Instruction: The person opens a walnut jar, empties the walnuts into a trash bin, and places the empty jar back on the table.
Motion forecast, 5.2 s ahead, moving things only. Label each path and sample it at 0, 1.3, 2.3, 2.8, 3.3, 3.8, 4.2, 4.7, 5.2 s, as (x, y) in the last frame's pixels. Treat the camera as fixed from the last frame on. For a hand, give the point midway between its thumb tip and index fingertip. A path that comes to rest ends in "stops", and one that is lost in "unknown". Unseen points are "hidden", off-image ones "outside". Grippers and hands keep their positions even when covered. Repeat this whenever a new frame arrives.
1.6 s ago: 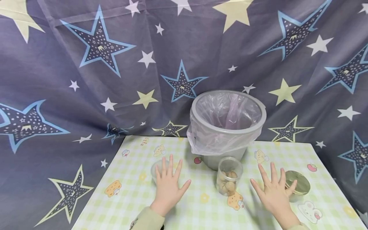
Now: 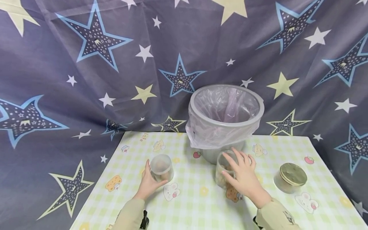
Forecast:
clear plastic jar: (162, 171) (172, 170) (189, 171) (197, 175) (198, 178) (199, 180) stops
translucent plastic lid: (161, 164) (172, 162) (193, 167) (203, 173) (207, 176) (209, 178) stops
bunch of walnuts: (164, 176) (171, 174) (183, 175) (190, 179) (194, 181) (196, 183) stops
left hand: (154, 169) (168, 165) (187, 169) (192, 173) (197, 176) (197, 177) (198, 178) stops
right hand: (217, 161) (201, 167) (200, 166) (197, 171) (196, 174) (198, 177) (199, 179) (199, 179) (200, 182)

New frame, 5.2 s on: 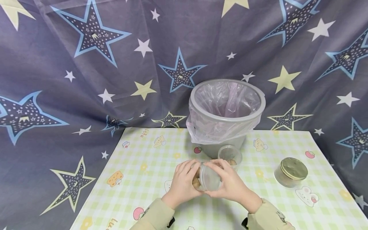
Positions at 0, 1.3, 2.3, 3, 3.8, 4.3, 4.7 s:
right hand: (201, 177) (201, 169) (204, 183) (201, 172) (202, 177) (199, 174) (200, 179)

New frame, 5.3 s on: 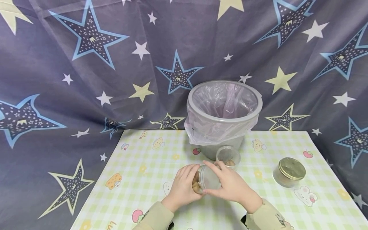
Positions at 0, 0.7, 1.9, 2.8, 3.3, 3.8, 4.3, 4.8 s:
translucent plastic lid: (210, 180) (210, 181) (209, 181) (220, 182) (239, 182) (250, 185) (250, 188) (252, 188)
left hand: (198, 178) (198, 179) (198, 180) (194, 179) (191, 178) stops
right hand: (198, 175) (200, 181) (198, 181) (212, 181) (230, 178) (243, 181) (244, 184) (245, 185)

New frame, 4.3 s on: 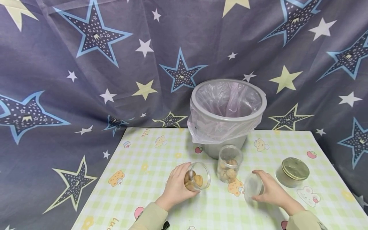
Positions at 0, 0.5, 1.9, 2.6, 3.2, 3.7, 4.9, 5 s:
right hand: (246, 183) (248, 185) (251, 191) (250, 188) (251, 171) (255, 149) (254, 105) (253, 105)

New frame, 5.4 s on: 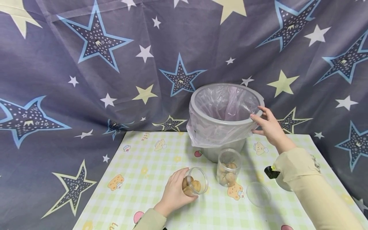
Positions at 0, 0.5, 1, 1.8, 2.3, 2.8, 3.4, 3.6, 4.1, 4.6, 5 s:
clear plastic jar: (194, 182) (192, 181) (187, 170) (182, 146) (186, 123) (192, 109) (195, 104) (196, 103) (197, 102) stops
bunch of walnuts: (191, 186) (190, 185) (184, 174) (179, 150) (183, 128) (190, 114) (194, 110) (195, 110) (197, 110) (202, 108) (201, 107)
left hand: (189, 181) (187, 180) (182, 169) (176, 145) (179, 122) (186, 109) (190, 104) (191, 103) (193, 103) stops

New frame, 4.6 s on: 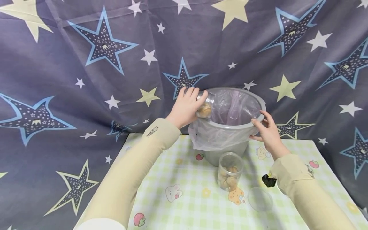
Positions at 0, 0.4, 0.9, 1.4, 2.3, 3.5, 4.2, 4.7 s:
clear plastic jar: (202, 104) (202, 103) (204, 103) (205, 103) (203, 102) (201, 99) (195, 100) (187, 107)
left hand: (197, 104) (197, 103) (200, 98) (200, 98) (199, 96) (197, 100) (188, 99) (181, 108)

